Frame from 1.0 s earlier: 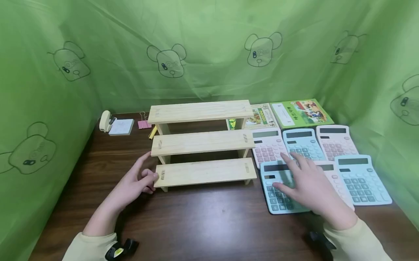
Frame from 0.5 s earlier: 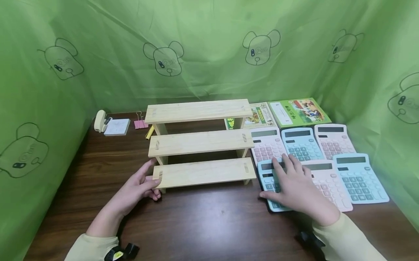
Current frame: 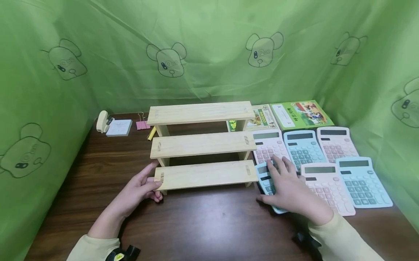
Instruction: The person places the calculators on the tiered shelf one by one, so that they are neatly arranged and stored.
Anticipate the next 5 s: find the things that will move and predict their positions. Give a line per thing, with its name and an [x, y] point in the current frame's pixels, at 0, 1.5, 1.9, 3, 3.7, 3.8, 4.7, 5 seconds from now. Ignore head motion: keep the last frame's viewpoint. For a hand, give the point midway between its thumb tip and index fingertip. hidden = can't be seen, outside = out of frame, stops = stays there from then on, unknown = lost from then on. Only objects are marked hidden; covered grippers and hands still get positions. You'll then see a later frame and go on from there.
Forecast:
light blue calculator: [276, 186] [272, 136] [257, 122] [233, 116] [215, 114] [212, 113] [195, 107] [191, 106]
right hand: [263, 179] [261, 124] [245, 116] [223, 128] [221, 130] [221, 131] [211, 141] [207, 138]

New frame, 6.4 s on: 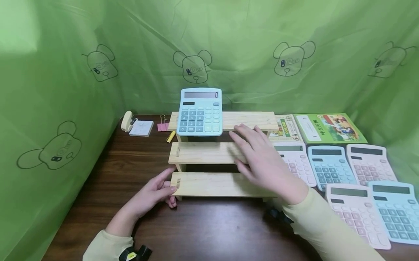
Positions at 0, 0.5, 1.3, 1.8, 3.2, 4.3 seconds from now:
pale pink calculator: [294, 163] [294, 163] [294, 163] [294, 164] [294, 160] [305, 139]
right hand: [232, 147] [259, 149] [281, 146] [275, 154] [274, 153] [291, 131]

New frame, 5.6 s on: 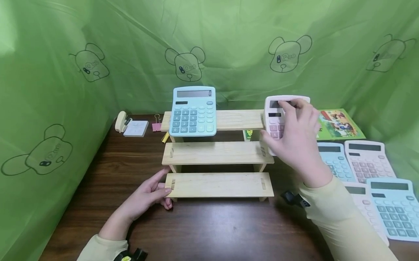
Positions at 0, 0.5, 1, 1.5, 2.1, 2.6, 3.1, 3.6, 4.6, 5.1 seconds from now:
pale pink calculator: [287, 124] [284, 124] [277, 122] [274, 121] [271, 120] [267, 119] [262, 119] [257, 116] [248, 113] [249, 113]
right hand: [270, 117] [266, 117] [259, 123] [257, 125] [256, 132] [254, 135] [252, 136] [255, 132] [258, 132] [257, 136]

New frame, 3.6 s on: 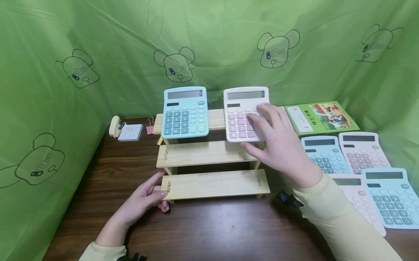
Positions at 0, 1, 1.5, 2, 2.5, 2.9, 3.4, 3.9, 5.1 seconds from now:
pale pink calculator: [247, 114] [238, 111] [239, 111] [239, 111] [238, 110] [237, 109] [236, 108] stops
right hand: [247, 130] [250, 129] [248, 133] [247, 139] [241, 147] [239, 146] stops

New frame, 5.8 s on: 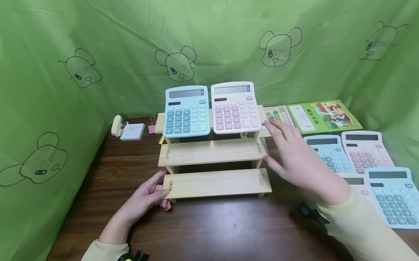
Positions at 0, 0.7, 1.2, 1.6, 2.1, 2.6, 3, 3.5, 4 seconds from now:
light blue calculator: [328, 156] [328, 156] [328, 156] [326, 155] [326, 155] [325, 156] [321, 157] [304, 158] [294, 160]
right hand: [265, 140] [287, 161] [306, 158] [313, 164] [320, 165] [317, 166] [310, 165] [295, 170] [285, 169]

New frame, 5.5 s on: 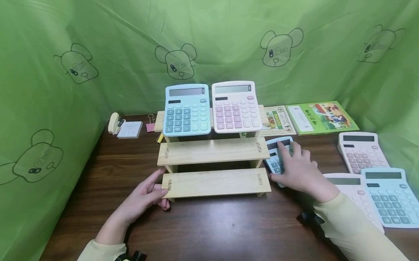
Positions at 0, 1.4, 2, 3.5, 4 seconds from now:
light blue calculator: [285, 161] [270, 156] [259, 159] [228, 154] [220, 153]
right hand: [275, 157] [266, 163] [253, 169] [236, 171] [234, 173]

